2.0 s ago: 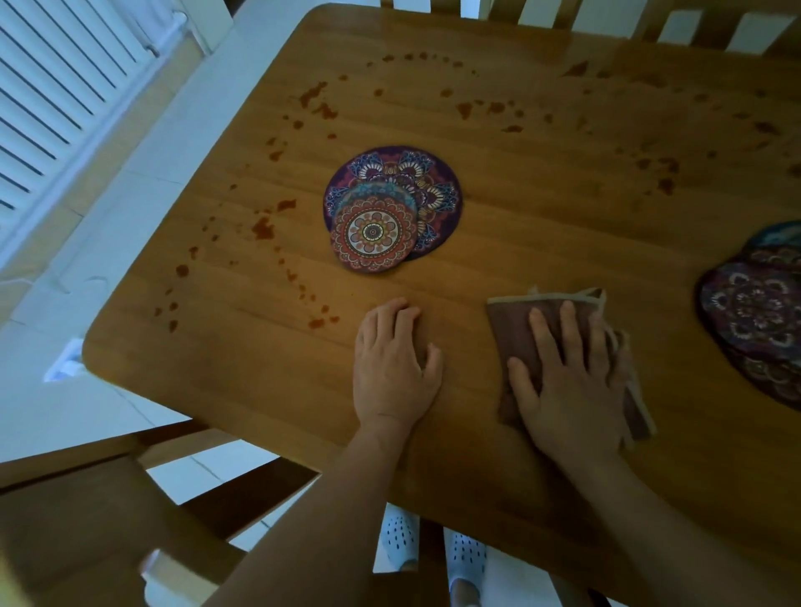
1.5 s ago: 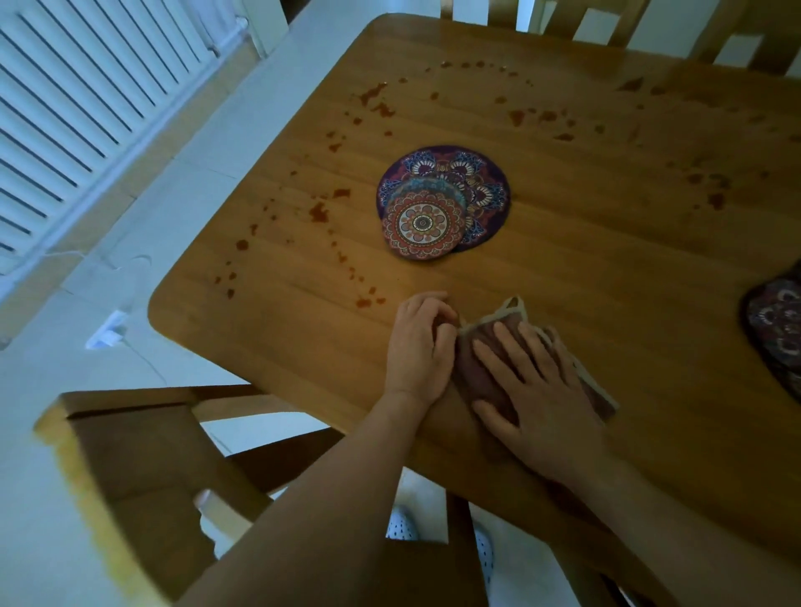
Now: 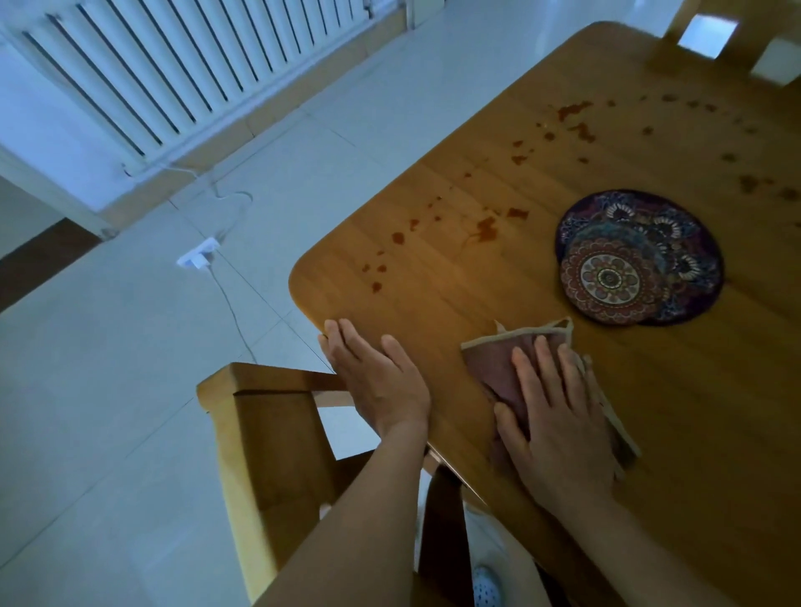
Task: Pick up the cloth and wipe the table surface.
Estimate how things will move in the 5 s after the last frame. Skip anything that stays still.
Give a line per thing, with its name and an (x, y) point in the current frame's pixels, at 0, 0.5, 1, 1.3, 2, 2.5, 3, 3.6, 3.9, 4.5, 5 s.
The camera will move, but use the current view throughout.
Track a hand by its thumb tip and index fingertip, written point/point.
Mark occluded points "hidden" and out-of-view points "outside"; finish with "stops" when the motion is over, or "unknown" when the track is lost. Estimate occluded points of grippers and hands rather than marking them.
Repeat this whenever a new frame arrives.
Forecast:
brown cloth with beige trim: (544, 390) (459, 251) (381, 249) (440, 318) (482, 341) (395, 300) (561, 392) (464, 344) (466, 315) (497, 230) (458, 169)
left hand: (380, 334)/(342, 320) (382, 336)/(343, 319) (379, 327)/(336, 315) (377, 328)/(332, 316) (378, 329)/(338, 313) (370, 336)/(332, 318) (382, 335)/(341, 319) (381, 343)/(376, 352) (382, 223)/(384, 201) (393, 177)/(391, 190) (386, 167)/(394, 192)
right hand: (503, 404)/(523, 354) (419, 254)/(446, 216) (357, 284)/(339, 245) (428, 337)/(392, 325) (459, 351)/(466, 307) (391, 309)/(384, 276) (557, 402)/(564, 358) (437, 333)/(497, 303) (440, 297)/(502, 279) (492, 221)/(536, 210) (439, 158)/(479, 146)

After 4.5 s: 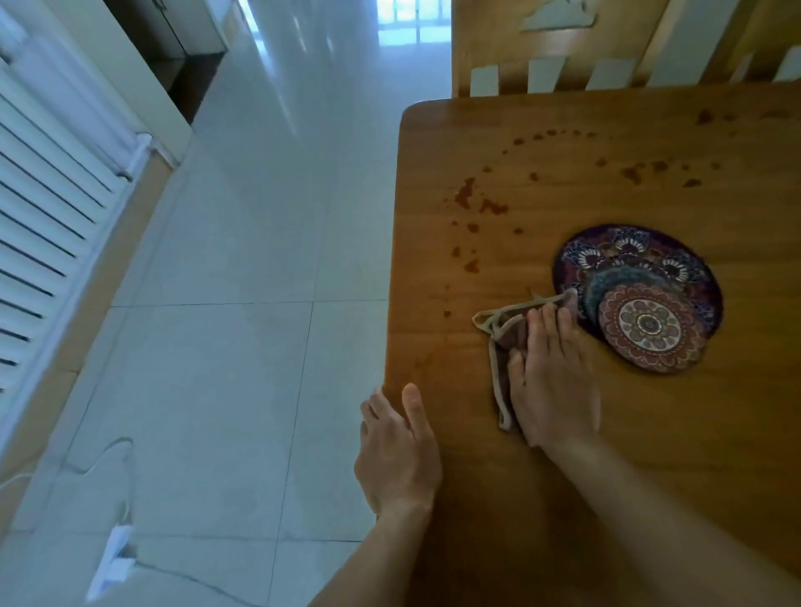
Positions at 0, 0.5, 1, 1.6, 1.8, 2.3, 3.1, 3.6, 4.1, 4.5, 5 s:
brown cloth with beige trim: (526, 350) (436, 316) (392, 424) (488, 314) (451, 350) (669, 446) (490, 349) (502, 276) (501, 283) (488, 301) (503, 184)
left hand: (412, 389)/(385, 381) (402, 387)/(386, 379) (316, 398)/(362, 394) (398, 376)/(385, 376) (394, 377)/(387, 381) (401, 376)/(383, 378) (409, 377)/(387, 360) (417, 245)/(418, 222) (425, 204)/(436, 194) (452, 146)/(457, 138) (449, 142)/(456, 141)
right hand: (518, 347)/(541, 309) (411, 320)/(435, 281) (390, 389)/(377, 374) (456, 326)/(459, 299) (426, 370)/(419, 341) (630, 440)/(648, 411) (456, 360)/(472, 326) (464, 277)/(493, 262) (469, 276)/(500, 270) (461, 272)/(505, 296) (480, 163)/(520, 169)

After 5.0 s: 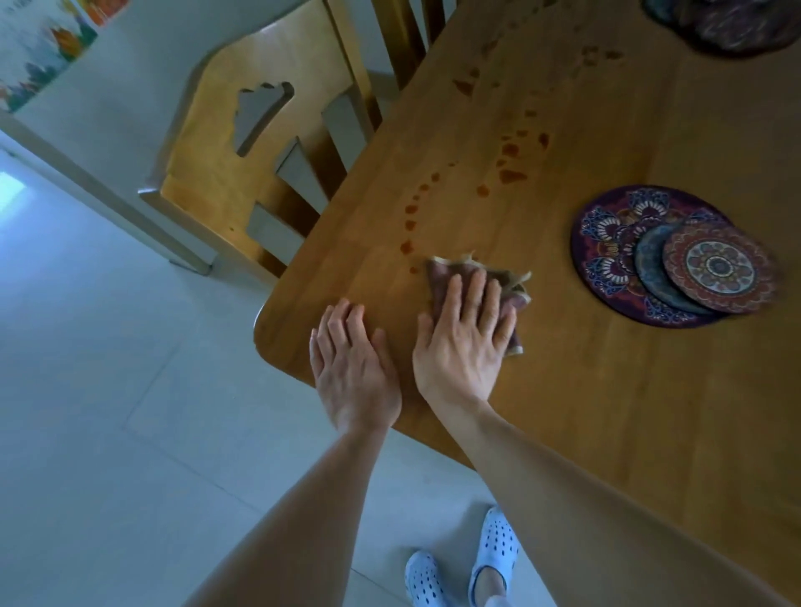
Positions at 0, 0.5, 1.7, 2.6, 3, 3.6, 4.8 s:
brown cloth with beige trim: (476, 300) (529, 350) (519, 272) (489, 312) (401, 376) (519, 349) (533, 210)
left hand: (372, 327)/(357, 313) (373, 329)/(358, 312) (372, 326)/(359, 310) (367, 320)/(358, 304) (306, 322)/(312, 308) (359, 328)/(344, 314) (350, 267)/(341, 254)
right hand: (430, 308)/(463, 271) (542, 349)/(523, 327) (482, 249)/(502, 223) (450, 297)/(454, 267) (346, 376)/(338, 342) (476, 334)/(488, 298) (521, 177)/(545, 165)

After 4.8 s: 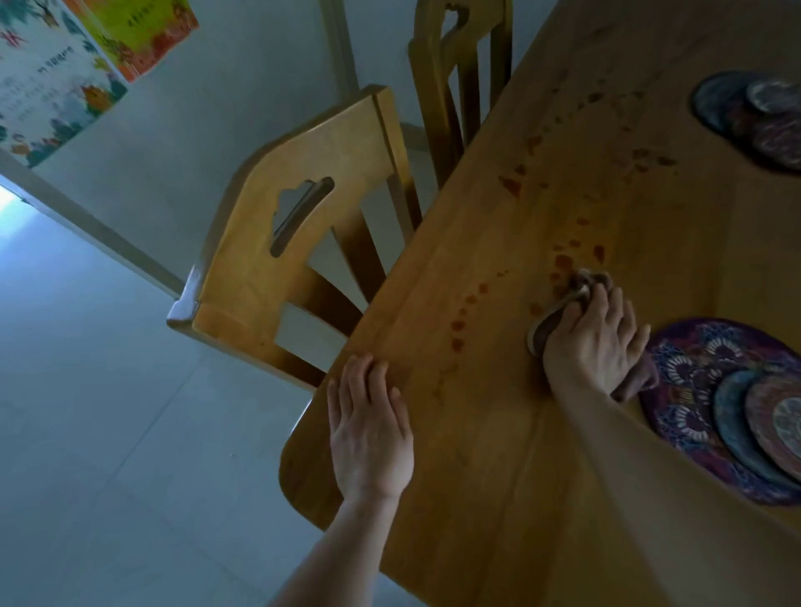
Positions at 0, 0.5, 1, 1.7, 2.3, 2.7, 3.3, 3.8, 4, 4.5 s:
brown cloth with beige trim: (591, 338) (459, 358) (478, 426) (448, 323) (524, 391) (489, 271) (460, 444) (514, 437) (524, 439) (517, 396)
left hand: (389, 392)/(377, 372) (386, 387)/(375, 369) (386, 388)/(375, 366) (391, 379)/(378, 361) (405, 389)/(379, 358) (403, 389)/(381, 358) (394, 386)/(360, 356) (403, 388)/(371, 359) (410, 385)/(379, 358) (524, 319)/(529, 341)
right hand: (580, 304)/(604, 287) (430, 350)/(418, 325) (489, 374)/(458, 374) (409, 337)/(419, 300) (499, 412)/(502, 366) (458, 270)/(476, 238) (446, 480)/(420, 429) (528, 405)/(523, 372) (571, 393)/(557, 378) (518, 369)/(533, 340)

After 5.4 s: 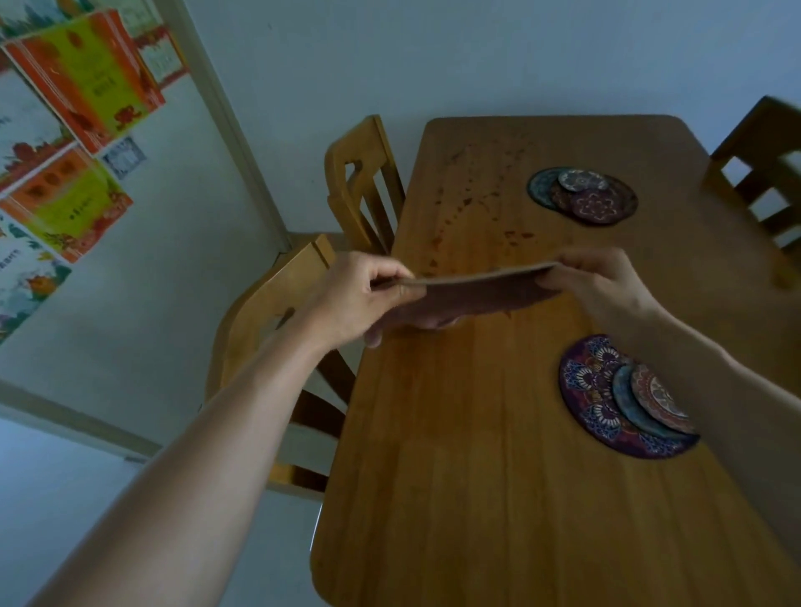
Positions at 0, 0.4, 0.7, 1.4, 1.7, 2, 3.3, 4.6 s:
brown cloth with beige trim: (457, 300) (469, 424) (462, 409) (395, 410) (395, 364) (417, 317) (456, 327) (529, 320)
left hand: (424, 289)/(421, 291) (437, 412)/(441, 415) (405, 339)/(405, 323) (451, 392)/(417, 364) (431, 342)/(412, 319) (445, 292)/(426, 276) (492, 312)/(493, 297) (422, 327)/(407, 309)
right hand: (539, 273)/(535, 286) (531, 407)/(536, 416) (522, 408)/(542, 393) (534, 339)/(527, 337) (564, 324)/(556, 305) (562, 330)/(555, 308) (573, 328)/(569, 302) (506, 308)/(521, 287)

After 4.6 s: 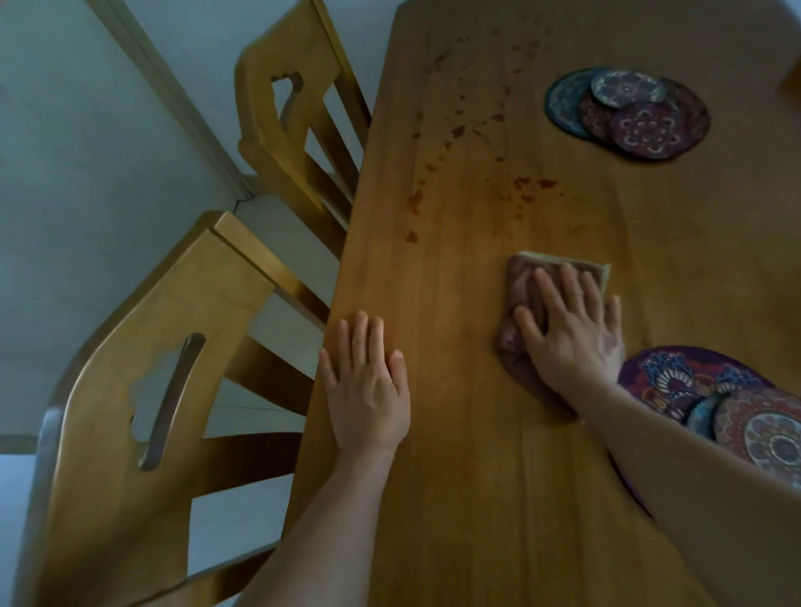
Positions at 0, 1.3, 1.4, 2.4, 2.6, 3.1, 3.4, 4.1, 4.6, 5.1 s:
brown cloth with beige trim: (554, 325) (486, 488) (503, 518) (424, 550) (418, 520) (402, 345) (421, 251) (432, 189) (532, 193) (467, 214)
left hand: (395, 348)/(373, 316) (415, 375)/(375, 314) (413, 383)/(377, 316) (411, 409)/(389, 327) (378, 392)/(396, 338) (342, 257)/(367, 268) (395, 196)/(408, 207) (447, 188)/(472, 163) (555, 201)/(578, 168) (471, 211)/(504, 217)
right hand: (521, 309)/(541, 271) (447, 478)/(480, 424) (463, 504)/(501, 449) (394, 501)/(471, 506) (397, 472)/(468, 490) (392, 306)/(448, 322) (407, 214)/(459, 223) (523, 278)/(570, 287) (530, 297)/(578, 312) (530, 303)/(571, 315)

